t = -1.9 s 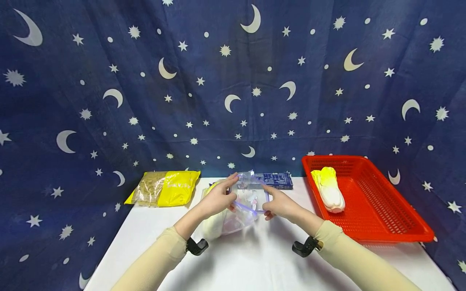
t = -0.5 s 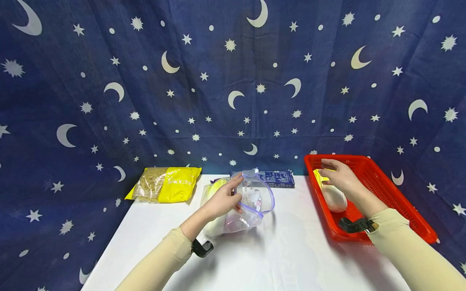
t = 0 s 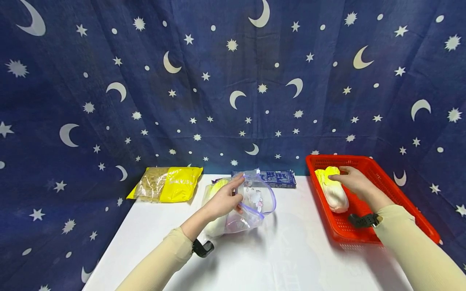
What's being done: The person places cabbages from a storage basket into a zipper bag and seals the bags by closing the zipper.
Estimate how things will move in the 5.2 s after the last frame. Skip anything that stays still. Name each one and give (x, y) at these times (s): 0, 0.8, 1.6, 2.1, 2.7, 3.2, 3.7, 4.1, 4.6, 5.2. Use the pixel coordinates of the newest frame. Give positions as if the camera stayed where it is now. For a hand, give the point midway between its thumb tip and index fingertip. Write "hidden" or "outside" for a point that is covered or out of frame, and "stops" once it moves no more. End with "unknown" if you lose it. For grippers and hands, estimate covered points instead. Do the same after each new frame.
yellow and white baby cabbage: (333, 189) (333, 189) (332, 189) (332, 189) (338, 188) (344, 179) (335, 173) (317, 173) (300, 177) (285, 189)
right hand: (339, 173) (342, 189) (340, 193) (337, 194) (345, 189) (352, 180) (345, 171) (329, 171) (311, 176) (295, 189)

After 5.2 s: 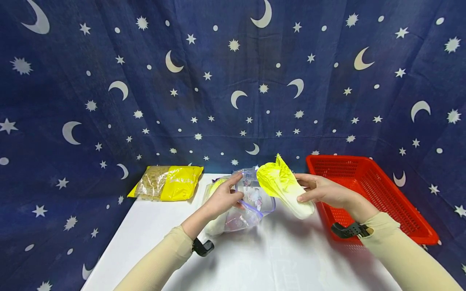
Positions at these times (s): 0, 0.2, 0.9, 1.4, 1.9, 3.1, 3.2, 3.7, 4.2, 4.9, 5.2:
yellow and white baby cabbage: (285, 188) (281, 192) (277, 201) (277, 203) (275, 203) (267, 195) (266, 195) (264, 193) (260, 193) stops
left hand: (246, 186) (245, 186) (247, 186) (248, 186) (250, 188) (253, 192) stops
right hand: (295, 189) (289, 194) (283, 202) (280, 202) (277, 200) (272, 191) (271, 191) (269, 189) (264, 191) stops

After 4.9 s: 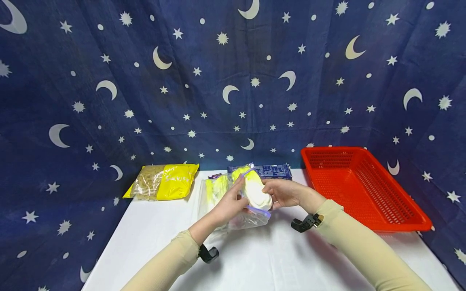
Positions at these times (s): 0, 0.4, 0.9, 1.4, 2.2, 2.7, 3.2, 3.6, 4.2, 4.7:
clear zipper bag with purple seal: (233, 203) (233, 202) (234, 201) (236, 201) (235, 201) (233, 200) (234, 198) (235, 195) (237, 192) (238, 191)
yellow and white baby cabbage: (253, 188) (253, 189) (251, 188) (251, 189) (247, 188) (244, 184) (243, 180) (243, 176) (242, 173) (240, 181)
pale yellow and white baby cabbage: (217, 200) (217, 200) (217, 200) (217, 200) (219, 200) (217, 203) (218, 206) (221, 208) (225, 208) (227, 209)
left hand: (248, 189) (248, 189) (246, 188) (244, 187) (238, 183) (233, 179) (231, 174) (230, 170) (228, 165) (225, 163)
right hand: (261, 188) (260, 188) (258, 190) (272, 187) (267, 193) (264, 186) (264, 180) (265, 175) (264, 167) (263, 163)

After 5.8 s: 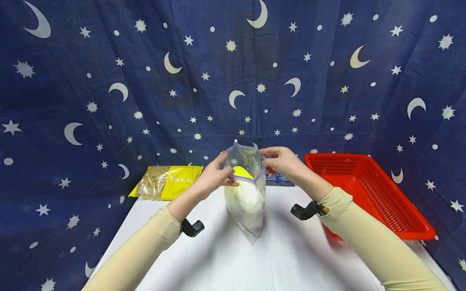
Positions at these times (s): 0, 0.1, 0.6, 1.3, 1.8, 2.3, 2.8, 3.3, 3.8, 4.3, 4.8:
clear zipper bag with purple seal: (245, 192) (245, 194) (244, 195) (245, 195) (245, 195) (246, 194) (248, 192) (250, 190) (249, 187) (250, 184) (251, 189)
pale yellow and white baby cabbage: (240, 207) (239, 208) (239, 208) (240, 208) (239, 208) (240, 207) (240, 208) (242, 209) (244, 208) (248, 203) (250, 211)
left hand: (231, 162) (232, 164) (233, 161) (235, 165) (228, 146) (237, 147) (228, 150) (223, 154) (215, 156) (212, 160) (212, 164)
right hand: (263, 159) (262, 162) (262, 160) (256, 180) (256, 183) (257, 187) (270, 186) (283, 181) (287, 169) (292, 160) (292, 159)

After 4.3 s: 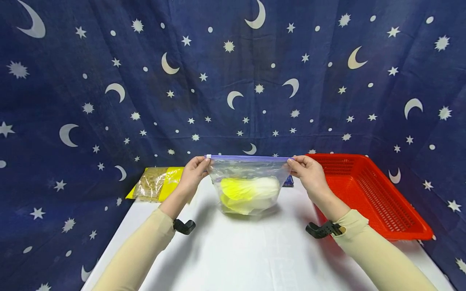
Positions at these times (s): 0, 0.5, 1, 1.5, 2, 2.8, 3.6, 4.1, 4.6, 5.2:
clear zipper bag with purple seal: (249, 185) (250, 191) (252, 195) (253, 196) stops
yellow and white baby cabbage: (250, 189) (252, 195) (254, 198) (255, 199) (253, 200) (251, 199) (252, 199) stops
pale yellow and white baby cabbage: (247, 205) (249, 212) (250, 215) stops
left hand: (211, 161) (211, 165) (215, 170) (217, 171) (218, 172) (212, 167) (212, 169) (217, 170) stops
right hand: (290, 161) (290, 160) (292, 163) (278, 147) (225, 164) (215, 169) (223, 169) (223, 170) (225, 169) (233, 169)

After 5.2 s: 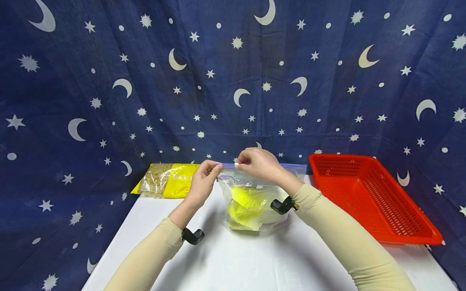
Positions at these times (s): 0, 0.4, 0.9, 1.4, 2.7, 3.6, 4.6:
right hand: (239, 167) (244, 167) (254, 167) (265, 167) (293, 168) (303, 170) (299, 166)

